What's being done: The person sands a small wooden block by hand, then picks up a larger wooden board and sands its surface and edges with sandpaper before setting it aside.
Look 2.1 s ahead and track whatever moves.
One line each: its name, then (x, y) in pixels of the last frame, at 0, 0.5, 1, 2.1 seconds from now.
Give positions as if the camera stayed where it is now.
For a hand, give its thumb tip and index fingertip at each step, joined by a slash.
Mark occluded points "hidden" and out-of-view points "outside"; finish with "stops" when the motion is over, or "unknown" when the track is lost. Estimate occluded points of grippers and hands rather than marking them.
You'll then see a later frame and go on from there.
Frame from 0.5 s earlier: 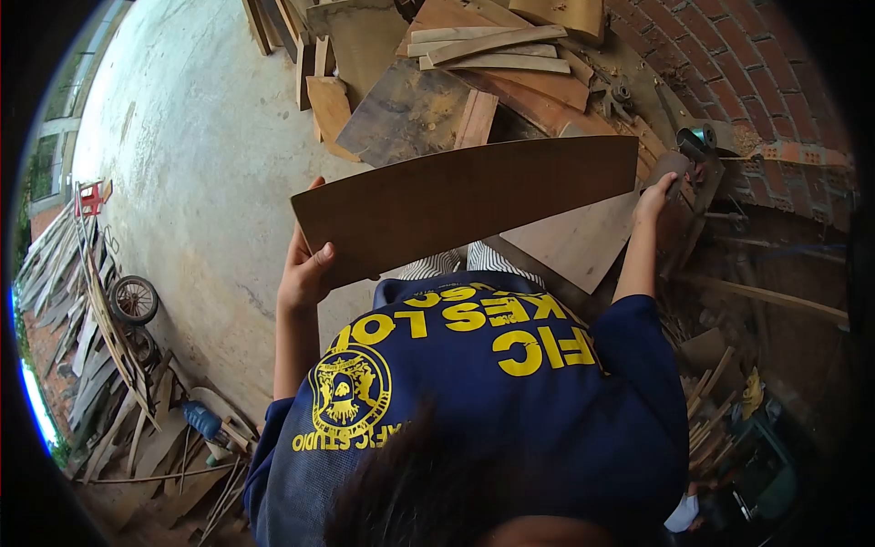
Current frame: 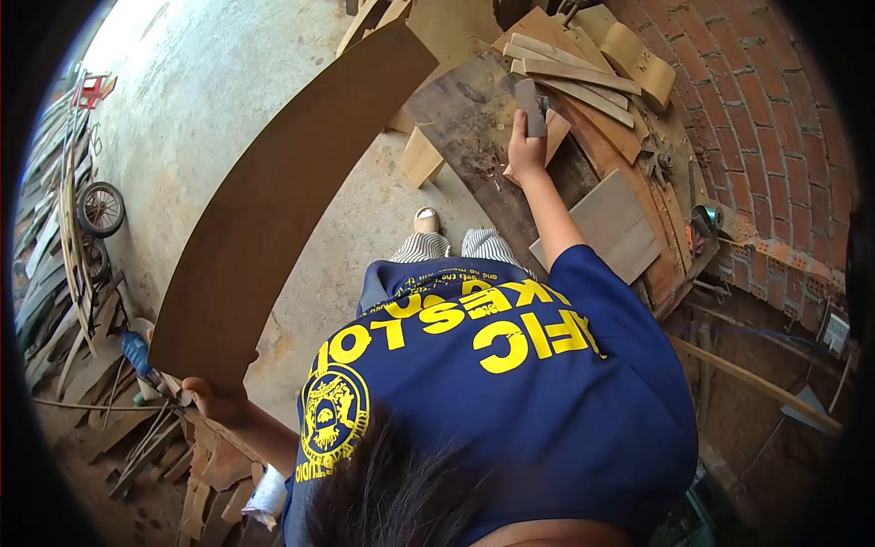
curved brown wooden board: (273, 191) (293, 172) (373, 106) (400, 55)
folded gray-brown sandpaper: (529, 107) (466, 82) (468, 89) hidden
left hand: (185, 388)/(165, 327) (265, 193)/(248, 193) (359, 107)/(341, 114) (422, 105)/(432, 91)
right hand: (522, 111)/(529, 99) (463, 88)/(461, 65) (466, 95)/(461, 68) unknown

